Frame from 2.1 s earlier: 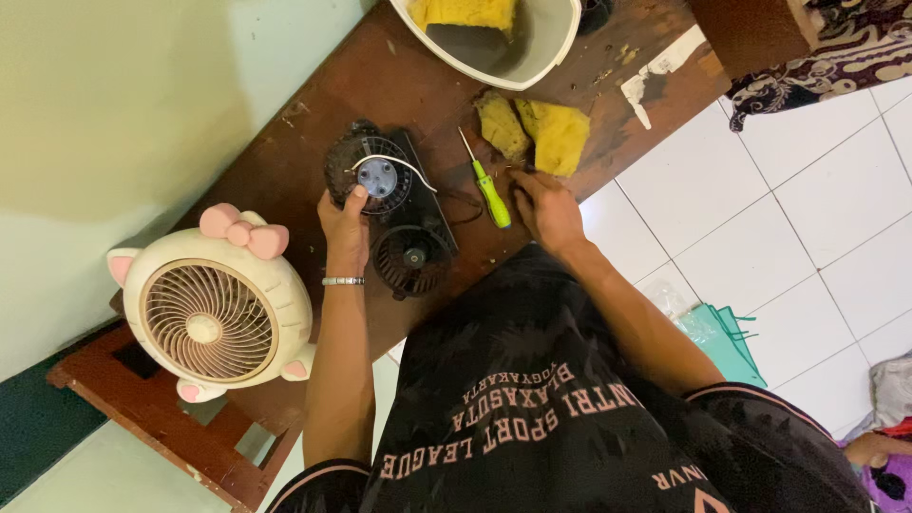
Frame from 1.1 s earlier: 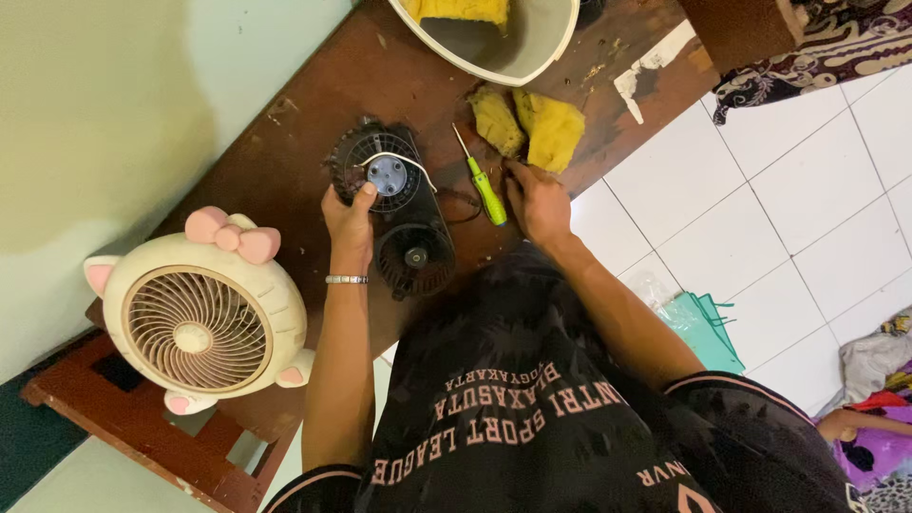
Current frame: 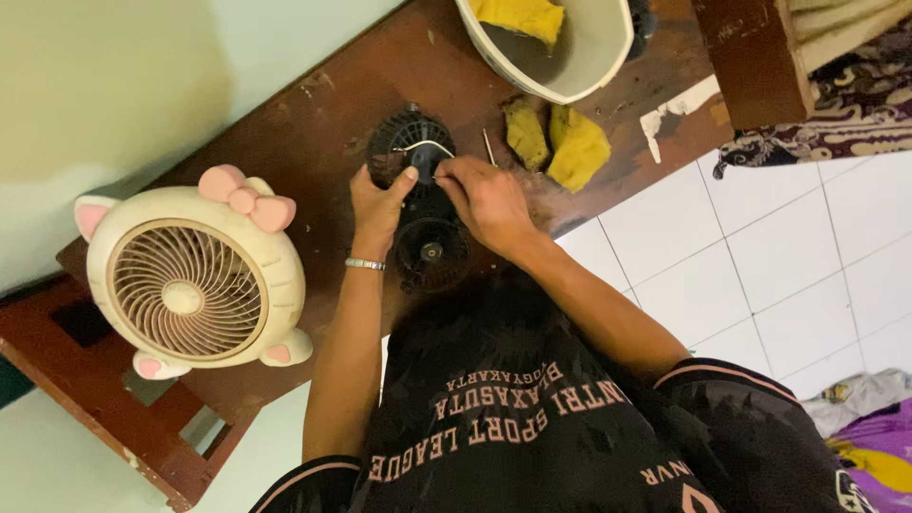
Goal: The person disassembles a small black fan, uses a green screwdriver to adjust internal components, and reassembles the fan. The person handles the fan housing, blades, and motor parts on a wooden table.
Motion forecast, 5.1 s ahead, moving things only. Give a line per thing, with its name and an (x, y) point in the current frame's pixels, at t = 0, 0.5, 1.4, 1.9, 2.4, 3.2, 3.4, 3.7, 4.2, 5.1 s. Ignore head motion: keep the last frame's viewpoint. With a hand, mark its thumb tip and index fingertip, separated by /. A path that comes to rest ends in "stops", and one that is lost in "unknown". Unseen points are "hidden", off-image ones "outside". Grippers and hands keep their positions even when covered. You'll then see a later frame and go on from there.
right hand: (442, 181)/(442, 170) (427, 182)/(432, 172) (429, 192)/(436, 173) (433, 186)/(443, 177) (534, 188)/(534, 176) (547, 180)/(547, 167) (546, 179)/(547, 167) (547, 178)/(546, 171) (545, 182)/(545, 170) (507, 179)/(511, 169)

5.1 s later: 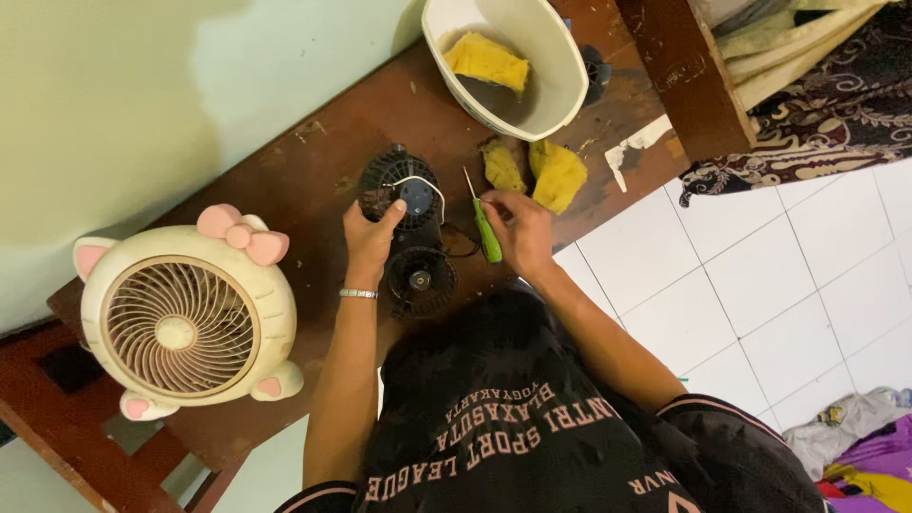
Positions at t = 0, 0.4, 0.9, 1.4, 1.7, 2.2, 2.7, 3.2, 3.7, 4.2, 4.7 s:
right hand: (484, 206)/(486, 196) (439, 197)/(439, 188) (428, 199)/(428, 189) (426, 196)/(431, 188) (423, 194)/(434, 193) (429, 198)/(428, 188) (424, 197)/(428, 188) (427, 196)/(433, 188) (431, 198)/(429, 189) stops

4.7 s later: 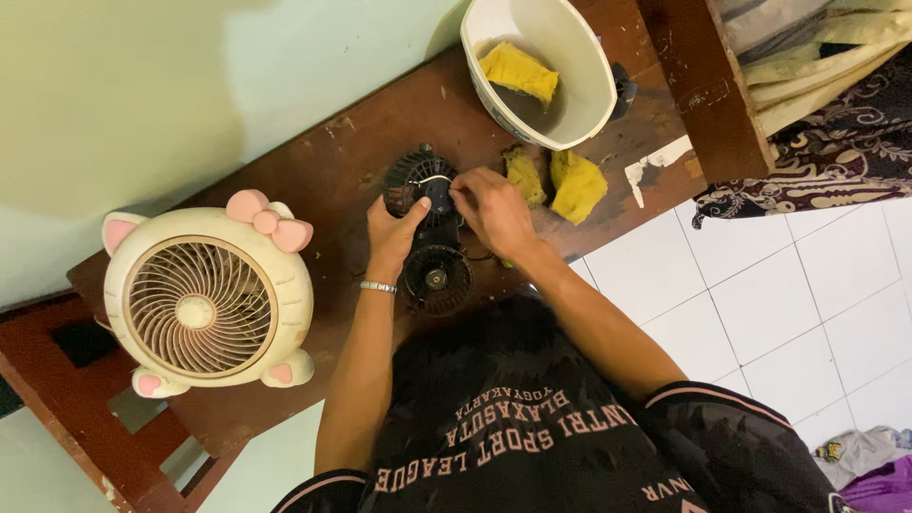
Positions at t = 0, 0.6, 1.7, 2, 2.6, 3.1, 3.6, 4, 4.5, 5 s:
small black twin fan: (428, 228) (429, 227) (402, 238) (404, 237) (408, 237) (404, 238) stops
small dirty yellow sponge: (523, 174) (523, 174) (529, 167) (546, 167) (536, 169) stops
left hand: (428, 199)/(418, 191) (425, 198)/(414, 189) (384, 212)/(378, 199) (390, 209)/(377, 192) (395, 210)/(382, 192) stops
right hand: (456, 196)/(458, 187) (479, 181)/(480, 177) (500, 190)/(503, 179) (533, 196)/(530, 183) (514, 220)/(513, 209) (477, 204)/(476, 196) (402, 203)/(399, 194) (399, 204)/(397, 193) stops

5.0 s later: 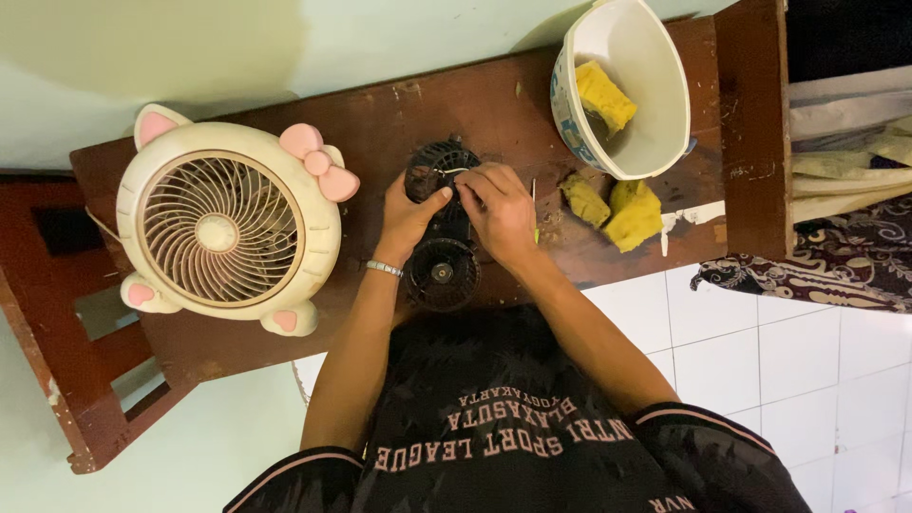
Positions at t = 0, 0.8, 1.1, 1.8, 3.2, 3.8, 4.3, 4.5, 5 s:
green-handled screwdriver: (534, 221) hidden hidden (539, 230) (510, 192) (513, 186) (510, 187) (508, 186) (496, 187)
right hand: (460, 187)/(461, 176) (459, 188)/(465, 179) (475, 186)/(481, 169) (532, 248)/(548, 233) (529, 214)/(527, 183) (526, 208)/(529, 179) (524, 204)/(531, 180) (522, 203)/(531, 180) (514, 208)/(508, 181)

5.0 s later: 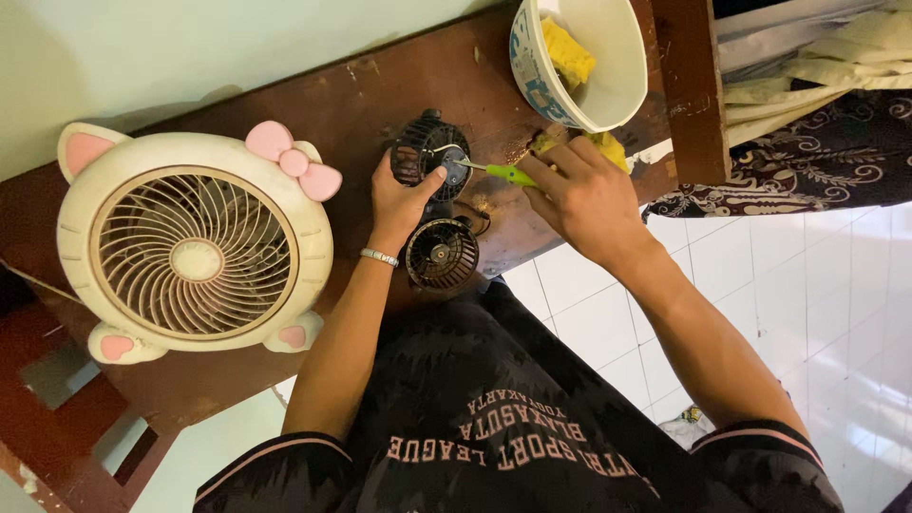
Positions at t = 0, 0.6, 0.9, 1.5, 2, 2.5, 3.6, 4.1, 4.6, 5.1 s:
green-handled screwdriver: (506, 171) (505, 167) (506, 165) (506, 166) (508, 167) (507, 166) (503, 167) (488, 162) (503, 165) (505, 158)
left hand: (444, 169)/(426, 150) (445, 168)/(424, 148) (444, 169)/(422, 150) (445, 169)/(420, 148) (447, 166)/(419, 145) (449, 165)/(416, 142) (449, 166)/(425, 148) (449, 168)/(425, 149) (450, 168)/(416, 144) (449, 164)/(406, 139)
right hand: (528, 191)/(523, 164) (517, 190)/(531, 156) (518, 171)/(538, 162) (520, 180)/(531, 164) (522, 179)/(530, 158) (510, 181)/(534, 157) (518, 174)/(512, 156) (524, 175)/(512, 159) (507, 187)/(516, 147) (492, 172)/(521, 144)

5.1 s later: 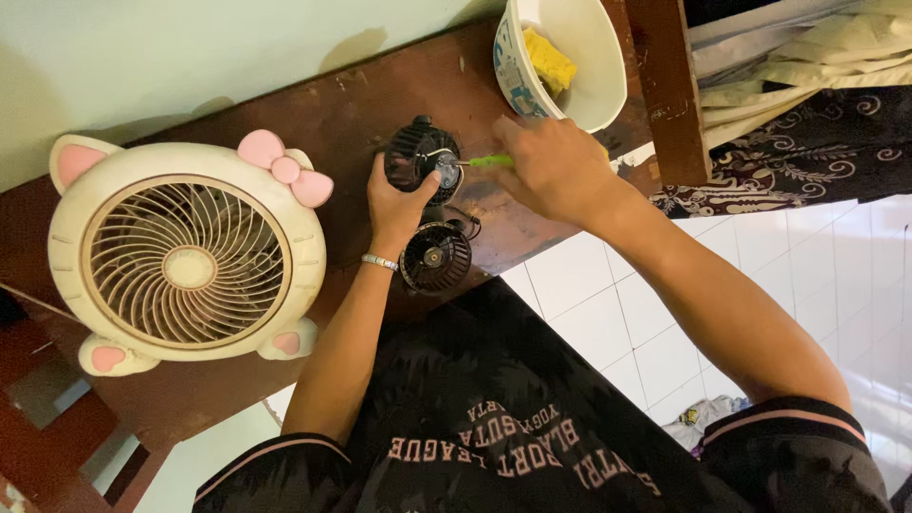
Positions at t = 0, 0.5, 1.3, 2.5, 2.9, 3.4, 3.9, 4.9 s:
left hand: (437, 169)/(394, 146) (436, 175)/(412, 160) (435, 177)/(403, 155) (437, 174)/(405, 155) stops
right hand: (481, 175)/(508, 147) (505, 187)/(500, 163) (512, 193)/(505, 165) (504, 174)/(528, 177) (503, 176)/(524, 166) (506, 187)/(522, 162) (513, 190)/(521, 159) (502, 156)/(527, 166)

